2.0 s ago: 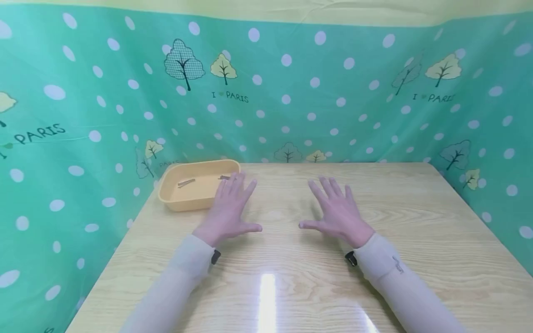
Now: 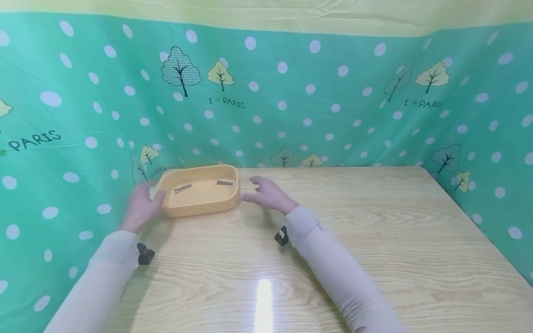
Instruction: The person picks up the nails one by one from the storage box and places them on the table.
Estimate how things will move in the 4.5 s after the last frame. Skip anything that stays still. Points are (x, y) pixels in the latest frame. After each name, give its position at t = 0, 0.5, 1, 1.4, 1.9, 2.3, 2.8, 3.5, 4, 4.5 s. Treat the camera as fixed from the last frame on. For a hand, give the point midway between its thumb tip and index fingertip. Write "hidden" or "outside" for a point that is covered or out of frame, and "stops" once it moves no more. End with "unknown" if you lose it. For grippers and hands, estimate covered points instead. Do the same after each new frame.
orange plastic storage box: (198, 191) (198, 191) (198, 191) (198, 191) (197, 191) (199, 191) (202, 191) (208, 191) (212, 192) (218, 192)
left hand: (152, 184) (143, 190) unknown
right hand: (241, 187) (237, 188) (233, 190) (230, 190) (230, 189) (231, 190) (236, 186) (241, 187) (246, 187) (251, 188)

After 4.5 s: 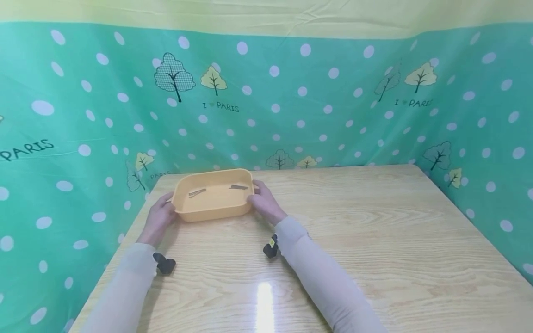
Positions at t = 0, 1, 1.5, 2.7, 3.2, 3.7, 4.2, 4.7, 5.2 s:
orange plastic storage box: (213, 195) (224, 195) (228, 195) (241, 194) (246, 194) (251, 194) (255, 194) (259, 194) (261, 195)
left hand: (166, 200) (177, 200) (184, 200) (199, 198) (203, 198) (209, 198) (212, 197) (216, 197) unknown
right hand: (247, 191) (258, 191) (263, 191) (277, 191) (281, 192) (287, 192) (290, 192) (294, 192) (297, 193)

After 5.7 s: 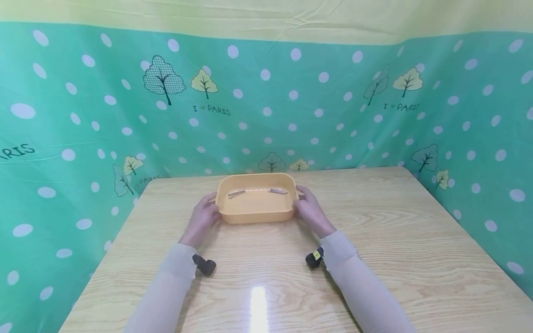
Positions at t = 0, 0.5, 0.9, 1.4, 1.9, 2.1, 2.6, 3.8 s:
right hand: (293, 196) (295, 197) (297, 197) (298, 197) (299, 197) (298, 197) (298, 187) (250, 181)

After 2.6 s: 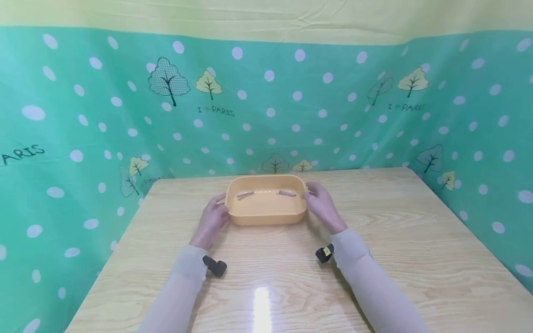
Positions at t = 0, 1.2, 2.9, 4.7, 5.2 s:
right hand: (302, 188) (254, 182) unknown

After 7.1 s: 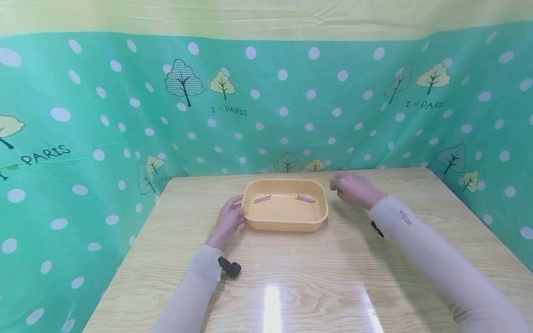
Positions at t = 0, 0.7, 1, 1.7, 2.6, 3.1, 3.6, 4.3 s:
thin metal nail: (335, 191) (339, 198) (342, 200) (343, 201) (343, 202) (343, 201) (349, 201) (349, 201)
right hand: (334, 192) (338, 200) (340, 203) (341, 203) (341, 204) (341, 203) (340, 192) (324, 173)

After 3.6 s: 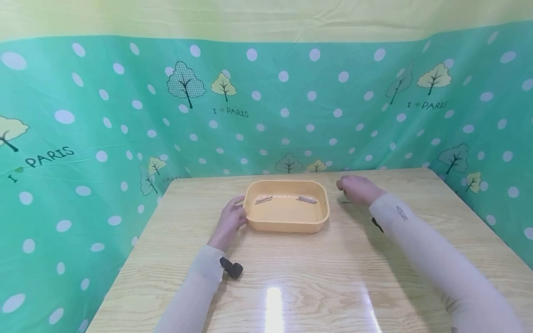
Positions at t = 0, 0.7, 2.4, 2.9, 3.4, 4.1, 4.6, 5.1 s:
thin metal nail: hidden hidden hidden hidden hidden hidden (270, 193) (282, 189)
right hand: (341, 192) (325, 174) (263, 197) (254, 200) (256, 204) (252, 198) (268, 195) (279, 190)

